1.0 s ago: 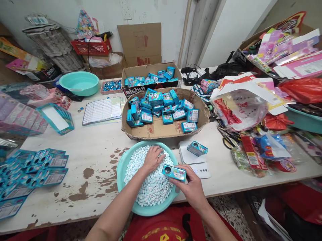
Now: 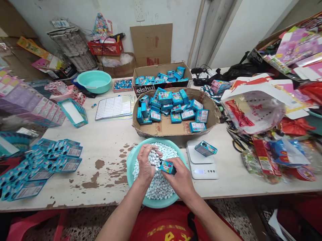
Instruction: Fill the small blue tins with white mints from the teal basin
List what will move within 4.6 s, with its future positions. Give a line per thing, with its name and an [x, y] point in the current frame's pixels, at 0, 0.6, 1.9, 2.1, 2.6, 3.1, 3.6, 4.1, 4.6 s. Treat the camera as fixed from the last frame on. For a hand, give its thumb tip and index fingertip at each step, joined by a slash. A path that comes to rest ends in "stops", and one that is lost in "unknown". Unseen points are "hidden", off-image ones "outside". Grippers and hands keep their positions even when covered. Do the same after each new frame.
small blue tin: [206, 149] [206, 149] [206, 149] [206, 149] [206, 149] [209, 147] [134, 139] [106, 152] [106, 152]
small blue tin: [167, 167] [168, 164] [169, 164] [168, 164] [172, 173] [220, 179] [204, 150] stops
small blue tin: [140, 116] [140, 116] [140, 116] [140, 116] [140, 116] [140, 116] [140, 116] [140, 116] [147, 111]
handful of white mints: [154, 159] [158, 156] [163, 158] [161, 156] hidden hidden hidden hidden hidden
left hand: [153, 145]/[153, 149] [155, 141]/[156, 147] [157, 140]/[155, 150] [157, 139]/[157, 150] [162, 141]/[159, 148] [200, 148]/[206, 143] [135, 140]/[127, 137] [129, 124]/[120, 119] [151, 111]/[148, 104]
right hand: [165, 170]/[164, 162] [167, 169]/[167, 161] [168, 167]/[168, 159] [168, 167]/[168, 159] [171, 178]/[175, 167] [221, 181]/[224, 176] [204, 149]/[207, 147] [230, 161]/[241, 159] [234, 167]/[237, 164]

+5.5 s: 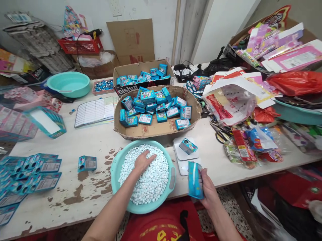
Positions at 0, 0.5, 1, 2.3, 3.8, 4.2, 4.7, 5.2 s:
small blue tin: [195, 180] [194, 187] [195, 182] [153, 168] [167, 169] [156, 170] [151, 169] [152, 167]
handful of white mints: hidden [144, 160] [141, 159] [140, 162] [147, 162] [137, 166] [135, 165] [138, 164]
left hand: [155, 155]/[151, 153] [145, 148]/[147, 151] [140, 148]/[142, 152] [140, 147]/[139, 150] [153, 159]/[150, 161] [137, 154]/[138, 159] [131, 149]/[133, 153] [135, 148]/[137, 155]
right hand: [201, 166]/[190, 163] [192, 180]/[198, 175] [194, 179]/[193, 170] [150, 173]/[151, 162] [165, 172]/[168, 163] [154, 174]/[154, 166] [148, 175]/[147, 166] [150, 174]/[149, 166]

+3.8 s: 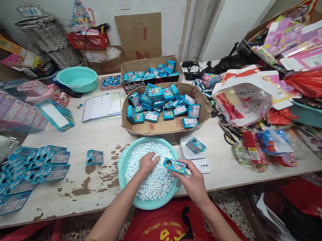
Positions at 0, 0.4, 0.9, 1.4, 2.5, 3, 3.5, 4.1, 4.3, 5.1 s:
small blue tin: [175, 167] [163, 167] [159, 166] [159, 165] [156, 164] [170, 166] [216, 175] [225, 176] [226, 177] [226, 180]
handful of white mints: [154, 159] [147, 162] [146, 161] [148, 160] [152, 158] [143, 151] hidden hidden hidden hidden
left hand: [160, 156]/[157, 158] [147, 150]/[147, 155] [142, 144]/[143, 149] [146, 144]/[146, 151] [152, 143]/[151, 151] [142, 139]/[144, 144] [198, 121]/[193, 130] [197, 119]/[194, 128] [187, 120]/[184, 131] [193, 139]/[192, 136]
right hand: [174, 170]/[177, 161] [163, 171]/[163, 163] [157, 172]/[156, 162] [158, 171]/[158, 162] [158, 168]/[158, 159] [173, 173]/[176, 162] [219, 177]/[221, 171] [228, 175]/[231, 172] [229, 177]/[232, 174] [230, 180]/[232, 177]

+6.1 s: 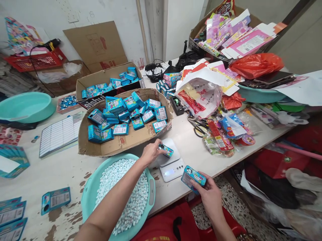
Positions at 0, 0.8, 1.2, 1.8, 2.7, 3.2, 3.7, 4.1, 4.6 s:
small blue tin: [166, 150] [144, 150] [60, 197] [57, 201] stops
small blue tin: [194, 179] [178, 158] [170, 152] [167, 150] [167, 150] [123, 169] [67, 193] stops
small blue tin: [137, 123] [137, 123] [137, 123] [137, 123] [137, 123] [137, 123] [133, 131] [134, 159] [136, 184]
left hand: [166, 151]/[162, 145] [133, 161]/[134, 159] [59, 202]/[59, 208] [118, 168]/[118, 172] [164, 150]/[163, 151] unknown
right hand: [193, 180]/[197, 174] [177, 161]/[183, 156] [169, 153]/[175, 146] [190, 162]/[193, 160] [192, 165]/[194, 163] [132, 122]/[138, 121] [130, 138]/[132, 126] [132, 160]/[131, 149] [124, 186]/[131, 174]

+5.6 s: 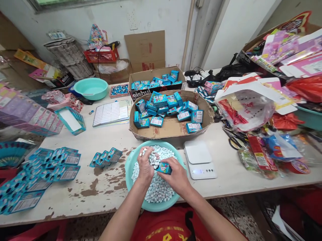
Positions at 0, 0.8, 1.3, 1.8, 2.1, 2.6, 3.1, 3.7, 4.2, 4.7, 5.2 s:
small blue tin: [163, 168] [165, 163] [164, 165] [164, 165] [163, 165] [164, 166] [180, 169] [163, 172] [165, 169] [168, 165] [202, 153]
handful of white mints: [154, 159] [154, 157] [155, 158] [155, 157] hidden hidden hidden [152, 163] [157, 161] [148, 157] hidden
left hand: [152, 148]/[150, 150] [155, 144]/[152, 147] [151, 141]/[153, 148] [155, 143]/[154, 148] [154, 143]/[154, 148] [152, 144]/[158, 145] [165, 159]/[163, 162] [148, 148]/[150, 156] [152, 146]/[154, 154] [148, 146]/[147, 152] [161, 121]/[157, 116]
right hand: [160, 171]/[160, 162] [161, 168]/[161, 160] [161, 167]/[160, 159] [161, 167]/[160, 158] [160, 167]/[160, 158] [161, 169]/[162, 161] [176, 171]/[178, 162] [161, 174]/[159, 164] [164, 171]/[162, 162] [165, 168]/[166, 159] [201, 150]/[203, 147]

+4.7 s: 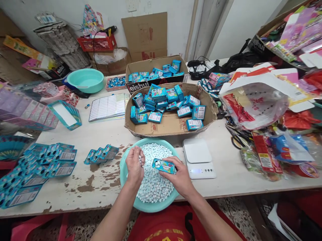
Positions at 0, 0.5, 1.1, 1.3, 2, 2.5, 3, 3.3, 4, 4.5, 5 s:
small blue tin: [164, 167] [201, 153] [203, 148] stops
small blue tin: [155, 117] [158, 116] [183, 146] [186, 166] [176, 180] [161, 171] [160, 169] [161, 168] [161, 170] [160, 169] [167, 181]
handful of white mints: [141, 159] hidden hidden hidden [154, 165] [149, 164] [150, 162] [152, 162] [152, 163] hidden hidden
left hand: [142, 147]/[141, 153] [159, 118]/[154, 113] [174, 156]/[181, 138] [153, 155]/[151, 148] [156, 154]/[154, 157] [146, 150]/[147, 153] [149, 147]/[149, 151] [152, 147]/[151, 152] [152, 147]/[153, 152] [150, 149]/[153, 153] [160, 152]/[159, 151]
right hand: [159, 171]/[162, 162] [200, 152]/[203, 148] [194, 153]/[195, 143] [182, 169]/[182, 160] [171, 181]/[176, 172] [159, 173]/[158, 164] [159, 172]/[159, 163] [158, 172]/[158, 162] [158, 172]/[159, 163] [156, 171]/[157, 161] [164, 186]/[165, 175]

